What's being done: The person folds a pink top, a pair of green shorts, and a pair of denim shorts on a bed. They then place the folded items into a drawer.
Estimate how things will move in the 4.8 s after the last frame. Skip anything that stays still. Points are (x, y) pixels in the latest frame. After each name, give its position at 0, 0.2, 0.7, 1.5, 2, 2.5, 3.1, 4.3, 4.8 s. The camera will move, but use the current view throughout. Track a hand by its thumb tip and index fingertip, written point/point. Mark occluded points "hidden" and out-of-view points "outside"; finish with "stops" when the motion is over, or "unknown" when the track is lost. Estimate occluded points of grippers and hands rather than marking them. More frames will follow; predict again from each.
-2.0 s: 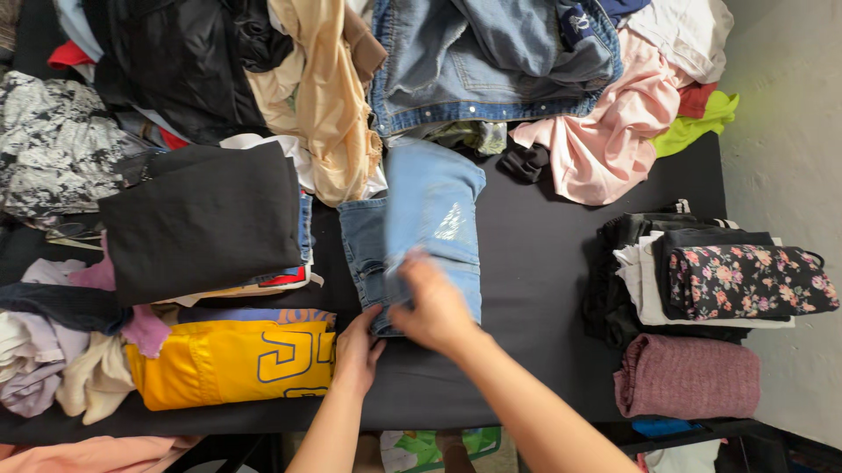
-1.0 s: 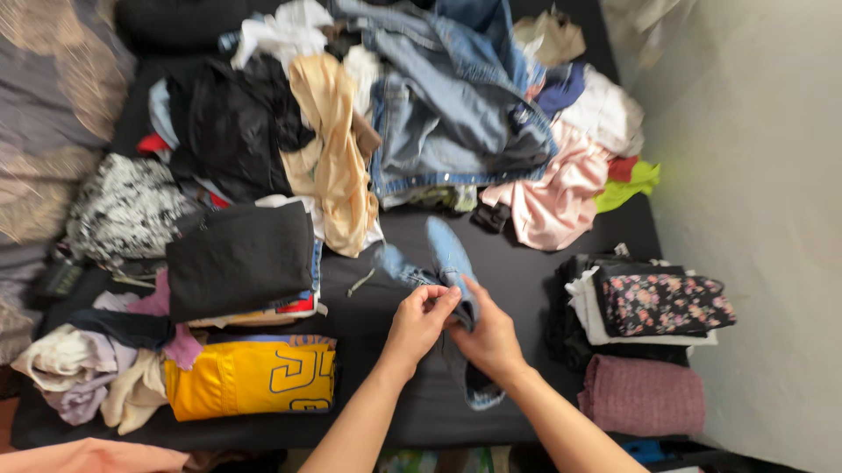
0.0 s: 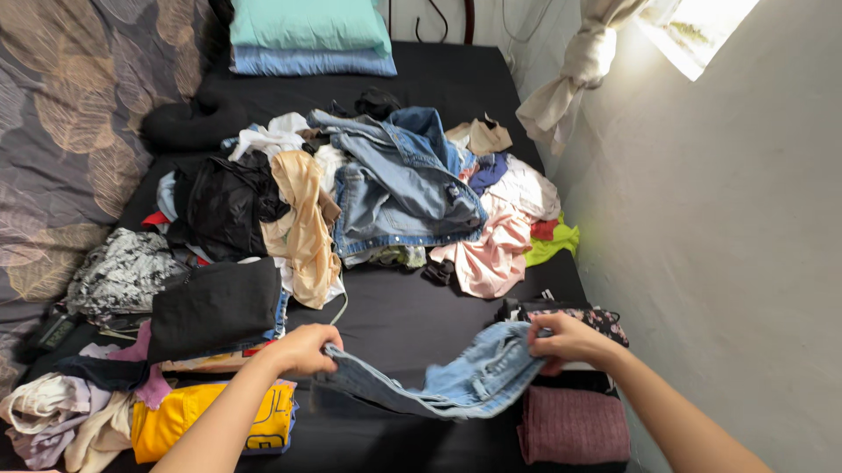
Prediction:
blue denim shorts: (454, 384) (419, 286) (409, 238) (440, 291) (444, 323) (426, 296) (399, 311) (405, 322) (402, 322)
left hand: (333, 366)/(337, 349) (298, 253)/(305, 241) (322, 311)/(336, 301) (361, 280)/(360, 273) (442, 263)/(430, 265) (401, 270)/(399, 270) (350, 338)/(337, 336) (363, 307)/(357, 315) (366, 314)/(344, 331)
right hand: (531, 349)/(528, 342) (503, 266)/(501, 247) (477, 293)/(486, 287) (514, 271)/(517, 280) (441, 308)/(444, 278) (494, 338)/(490, 298) (463, 366)/(457, 336) (441, 278)/(448, 282) (430, 314)/(452, 301)

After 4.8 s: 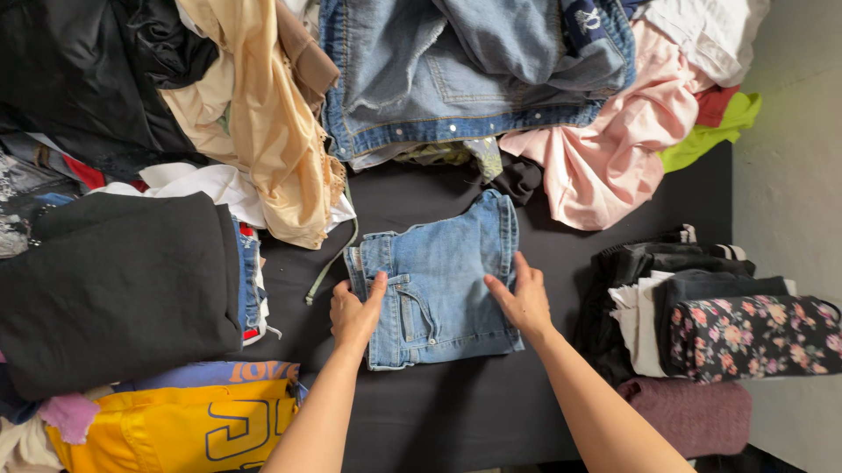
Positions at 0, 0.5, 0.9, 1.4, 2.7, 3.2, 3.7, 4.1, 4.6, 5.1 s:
blue denim shorts: (439, 286) (441, 310) outside outside outside outside outside outside outside outside
left hand: (385, 276)/(350, 285) (418, 318)/(408, 288) outside/(507, 410) outside outside outside outside/(376, 442) outside/(462, 465) outside outside/(657, 465)
right hand: (486, 283)/(518, 253) (492, 324)/(523, 250) outside/(582, 384) outside outside outside outside outside outside outside

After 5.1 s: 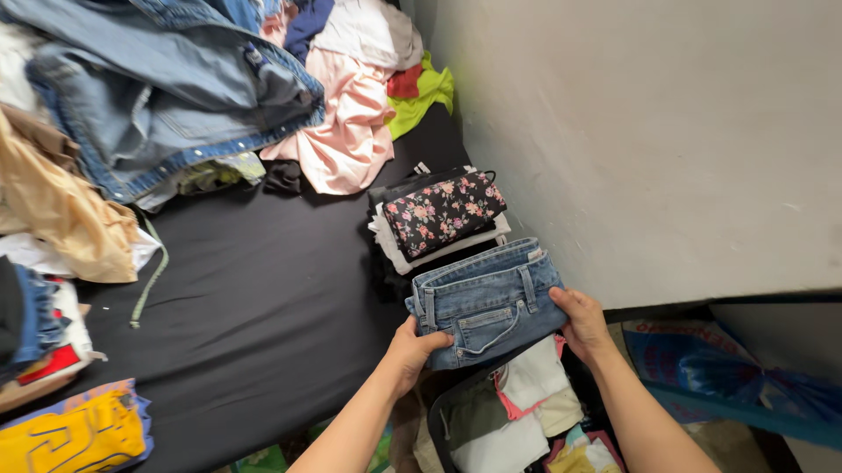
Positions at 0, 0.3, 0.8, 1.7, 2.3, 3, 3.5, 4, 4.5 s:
blue denim shorts: (484, 306) (470, 304) (472, 297) (471, 324) (471, 324) hidden hidden hidden hidden
left hand: (448, 340)/(442, 316) (441, 331)/(424, 313) (440, 325)/(405, 304) (284, 330)/(262, 312) (82, 367)/(94, 349) outside/(11, 277) (41, 227)/(33, 211) (72, 189)/(56, 184) (73, 184)/(92, 167)
right hand: (555, 292)/(553, 299) (522, 289)/(529, 301) (513, 278)/(525, 264) (446, 260)/(454, 234) (302, 243)/(313, 218) (182, 205)/(201, 182) (137, 169)/(155, 151) (160, 185)/(181, 171) (116, 145)/(129, 150)

